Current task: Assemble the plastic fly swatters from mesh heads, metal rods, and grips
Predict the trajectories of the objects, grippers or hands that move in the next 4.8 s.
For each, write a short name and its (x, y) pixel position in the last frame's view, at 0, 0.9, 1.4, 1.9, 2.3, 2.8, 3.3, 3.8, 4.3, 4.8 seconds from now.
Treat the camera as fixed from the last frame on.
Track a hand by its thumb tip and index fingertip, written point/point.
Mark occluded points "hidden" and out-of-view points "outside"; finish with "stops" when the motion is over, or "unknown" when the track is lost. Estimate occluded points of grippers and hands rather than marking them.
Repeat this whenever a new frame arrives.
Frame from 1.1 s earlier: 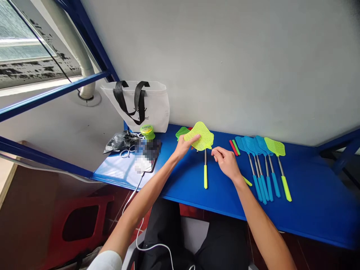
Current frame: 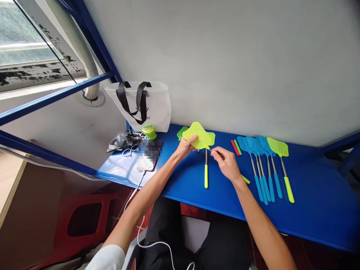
lime green fly swatter: (218, 155) (218, 146) (214, 159) (215, 159) (215, 159) (214, 161) (213, 155) stops
left hand: (200, 134)/(199, 136) (195, 130)/(196, 134) (200, 141)/(202, 137) stops
right hand: (212, 150)/(211, 155) (216, 146)/(218, 155) (213, 150)/(215, 158) (218, 147)/(218, 153) (216, 148)/(218, 155) (210, 153)/(217, 165) (213, 152)/(216, 159) (207, 167)/(220, 178) (214, 162)/(220, 170) (215, 153)/(217, 159)

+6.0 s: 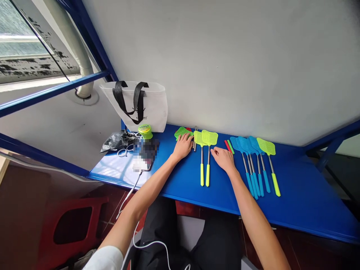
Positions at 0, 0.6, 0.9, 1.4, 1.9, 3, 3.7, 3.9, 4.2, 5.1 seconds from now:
lime green fly swatter: (209, 157) (209, 157) (205, 157) (207, 159) (206, 154) (199, 151) (213, 153) (206, 147) (201, 143) (205, 144)
left hand: (192, 141)/(194, 137) (192, 141)/(194, 137) (192, 141)/(194, 137) (192, 141)/(195, 137) (207, 144)/(209, 148) (169, 118)/(172, 125) (210, 143)/(212, 149) (198, 133)/(200, 138) (183, 127)/(186, 132) (205, 139)/(206, 142)
right hand: (212, 150)/(215, 156) (206, 150)/(211, 157) (202, 153)/(208, 157) (204, 153)/(209, 159) (204, 149)/(205, 156) (207, 160)/(212, 168) (207, 147)/(208, 155) (208, 147)/(206, 151) (211, 149)/(211, 151) (208, 146)/(206, 148)

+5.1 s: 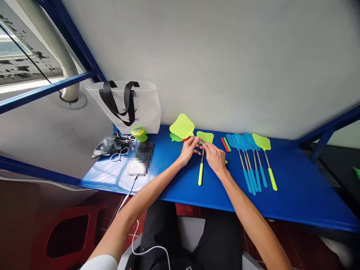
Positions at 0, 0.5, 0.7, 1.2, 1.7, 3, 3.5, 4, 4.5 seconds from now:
lime green fly swatter: (201, 143) (188, 135) (178, 131) (193, 132) (206, 140) (192, 130) (193, 132) (201, 139) (203, 140)
left hand: (201, 138)/(203, 141) (163, 118)/(168, 125) (135, 115)/(145, 121) (155, 119)/(165, 127) (200, 133)/(205, 138) (155, 118)/(163, 125) (166, 122)/(174, 129) (197, 132)/(204, 137) (206, 136)/(213, 137)
right hand: (205, 145)/(203, 147) (212, 144)/(211, 146) (220, 141)/(219, 144) (230, 140)/(227, 139) (213, 141)/(210, 141) (229, 139)/(228, 139) (228, 140)/(227, 139) (216, 142)/(214, 141) (210, 143)/(207, 142)

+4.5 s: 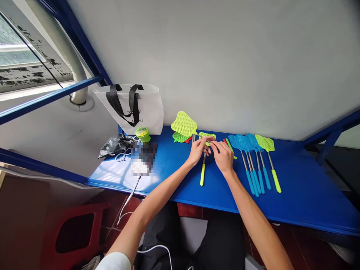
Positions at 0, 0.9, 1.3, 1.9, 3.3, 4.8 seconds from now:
lime green fly swatter: (205, 140) (208, 144) (216, 144) (222, 142) (211, 163) (211, 163)
lime green fly swatter: (204, 159) (204, 159) (204, 159) (205, 152) (208, 147) (193, 136)
left hand: (207, 136)/(214, 138) (210, 140)/(213, 146) (209, 142)/(205, 150) (207, 143)/(203, 151) (207, 136)/(209, 141) (154, 124)/(166, 130)
right hand: (212, 143)/(209, 143) (209, 147)/(208, 149) (214, 143)/(215, 149) (220, 141)/(220, 149) (207, 148)/(210, 157) (226, 144)/(225, 143)

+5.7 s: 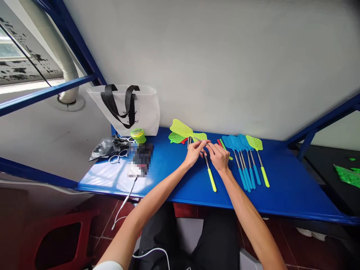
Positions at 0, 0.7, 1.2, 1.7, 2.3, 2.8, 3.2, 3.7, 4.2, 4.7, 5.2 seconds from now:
lime green fly swatter: (202, 143) (191, 134) (187, 136) (191, 137) (204, 143) (205, 144) (203, 143) (205, 145) (205, 149) (211, 154) (204, 157)
left hand: (208, 141)/(210, 142) (155, 122)/(164, 129) (139, 128)/(151, 133) (160, 128)/(170, 133) (203, 137)/(210, 141) (203, 138)/(210, 143) (206, 140)/(211, 141) (205, 140)/(209, 140) (203, 137)/(207, 142) (206, 149)/(204, 152) (200, 148)/(200, 149)
right hand: (209, 146)/(206, 145) (224, 141)/(222, 141) (234, 140)/(232, 140) (223, 141)/(223, 141) (207, 144)/(206, 145) (208, 146)/(205, 144) (207, 145)/(204, 144) (205, 147)/(204, 147) (203, 148)/(205, 154) (209, 151)/(212, 157) (203, 153)/(205, 159)

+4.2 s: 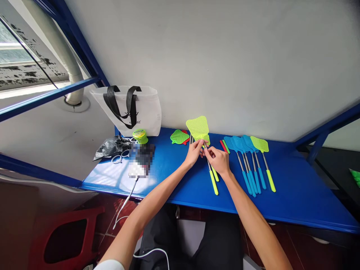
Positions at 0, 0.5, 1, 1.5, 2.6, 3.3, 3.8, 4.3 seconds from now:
lime green fly swatter: (209, 165) (208, 163) (203, 162) (203, 162) (202, 160) (200, 159) (203, 158) (197, 150)
lime green fly swatter: (206, 151) (212, 156) (205, 158) stops
left hand: (204, 138)/(208, 143) (208, 150)/(205, 154) (202, 149)/(202, 150) (194, 142)/(196, 141) (197, 147)/(201, 145) (188, 131)/(184, 128) (197, 136)/(196, 136) (195, 135)/(198, 140)
right hand: (205, 149)/(207, 155) (211, 152)/(214, 159) (204, 154)/(206, 160) (207, 153)/(210, 159) (201, 154)/(202, 159) (198, 156)/(202, 162) (200, 151)/(202, 158) (197, 155)/(202, 162)

